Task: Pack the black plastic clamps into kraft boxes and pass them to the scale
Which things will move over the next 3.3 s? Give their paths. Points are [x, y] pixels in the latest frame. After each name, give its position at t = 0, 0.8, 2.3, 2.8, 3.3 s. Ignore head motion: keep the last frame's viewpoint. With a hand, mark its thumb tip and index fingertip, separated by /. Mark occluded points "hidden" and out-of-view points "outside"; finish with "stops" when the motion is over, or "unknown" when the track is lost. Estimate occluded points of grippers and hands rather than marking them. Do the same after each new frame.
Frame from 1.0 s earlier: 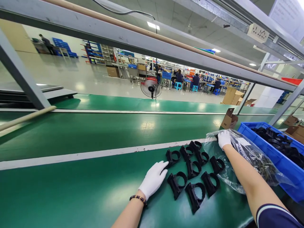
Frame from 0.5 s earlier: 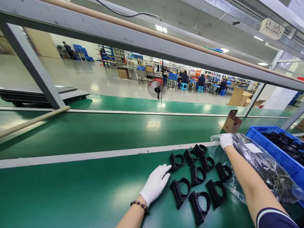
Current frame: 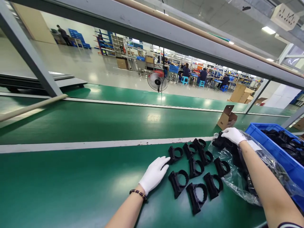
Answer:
black plastic ring clamp: [219, 142] [216, 143] [217, 143] [215, 145] [213, 148]
right hand: [221, 136]/[224, 136] [220, 143]/[222, 142] [218, 141]/[220, 139] unknown

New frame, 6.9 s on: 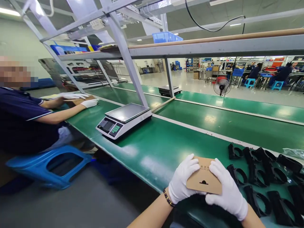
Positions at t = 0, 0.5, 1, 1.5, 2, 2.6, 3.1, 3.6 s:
small kraft cardboard box: [204, 178] [204, 172] [204, 170] [205, 170] [192, 156] [154, 126] [147, 125] [147, 125]
black plastic ring clamp: [257, 203] [257, 203] [257, 203] [257, 203] [257, 203] [257, 203] [220, 173] [220, 177]
left hand: [202, 193]/[199, 168] [199, 186]/[202, 168] [196, 175]/[190, 155] [196, 174]/[193, 157] [202, 171]/[206, 162] [167, 143]/[170, 140] [215, 151]/[210, 143] [212, 148]/[212, 146]
right hand: [208, 194]/[212, 168] [213, 187]/[210, 176] [205, 187]/[202, 180] [209, 179]/[211, 167] [210, 184]/[210, 169] [226, 171]/[226, 164] [214, 180]/[213, 171] [212, 183]/[211, 173]

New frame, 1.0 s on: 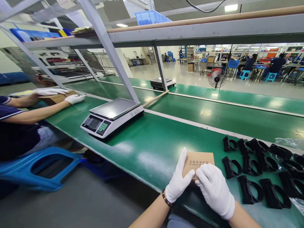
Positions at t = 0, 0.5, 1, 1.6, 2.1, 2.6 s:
small kraft cardboard box: [199, 167] [200, 166] [186, 152] [145, 122] [137, 122] [137, 122]
black plastic ring clamp: [250, 190] [250, 190] [250, 190] [250, 190] [215, 167] [215, 170]
left hand: [191, 170]/[185, 151] [191, 170]/[188, 153] [197, 166]/[201, 157] [160, 140]/[163, 136] [210, 145]/[206, 137] [208, 142]/[207, 140]
right hand: [200, 182]/[197, 175] [204, 174]/[206, 162] [206, 179]/[205, 164] [221, 164]/[221, 157] [210, 173]/[209, 165] [207, 176]/[207, 167]

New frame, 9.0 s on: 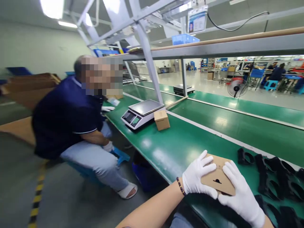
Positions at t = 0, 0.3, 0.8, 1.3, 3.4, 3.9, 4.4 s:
small kraft cardboard box: [218, 175] [217, 173] [219, 170] [218, 169] [194, 165] [184, 148] [170, 132]
left hand: [215, 200]/[218, 170] [217, 190]/[219, 167] [210, 173]/[209, 157] [211, 171]/[207, 153] [202, 177]/[204, 168] [198, 156]/[193, 146] [175, 136]/[174, 128]
right hand: [220, 191]/[225, 169] [226, 187]/[227, 172] [227, 185]/[226, 173] [225, 190]/[219, 181] unknown

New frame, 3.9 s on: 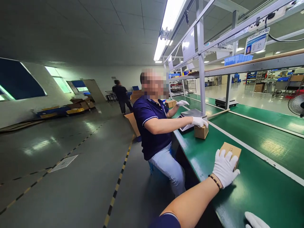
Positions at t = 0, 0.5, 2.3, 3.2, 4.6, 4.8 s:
small kraft cardboard box: [229, 156] [213, 138] [216, 139] [209, 127] stops
small kraft cardboard box: hidden hidden outside outside [285, 201] [286, 207]
black plastic ring clamp: outside outside outside outside [272, 199] hidden
left hand: [242, 172]/[236, 160] [217, 143]/[216, 135] [223, 144]/[220, 135] [296, 146]/[291, 142] [264, 190]/[255, 163] [270, 213]/[266, 187]

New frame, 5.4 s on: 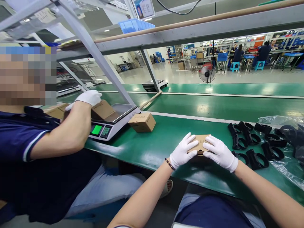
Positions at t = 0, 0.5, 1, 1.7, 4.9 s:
small kraft cardboard box: [199, 146] [198, 143] [200, 137] [173, 123] hidden
left hand: [196, 153]/[199, 144] [194, 147]/[186, 135] [190, 142]/[185, 132] [180, 126]/[181, 119] [251, 108]/[251, 101]
right hand: [205, 154]/[203, 148] [200, 156]/[196, 150] [195, 148]/[199, 140] [230, 130]/[227, 126] unknown

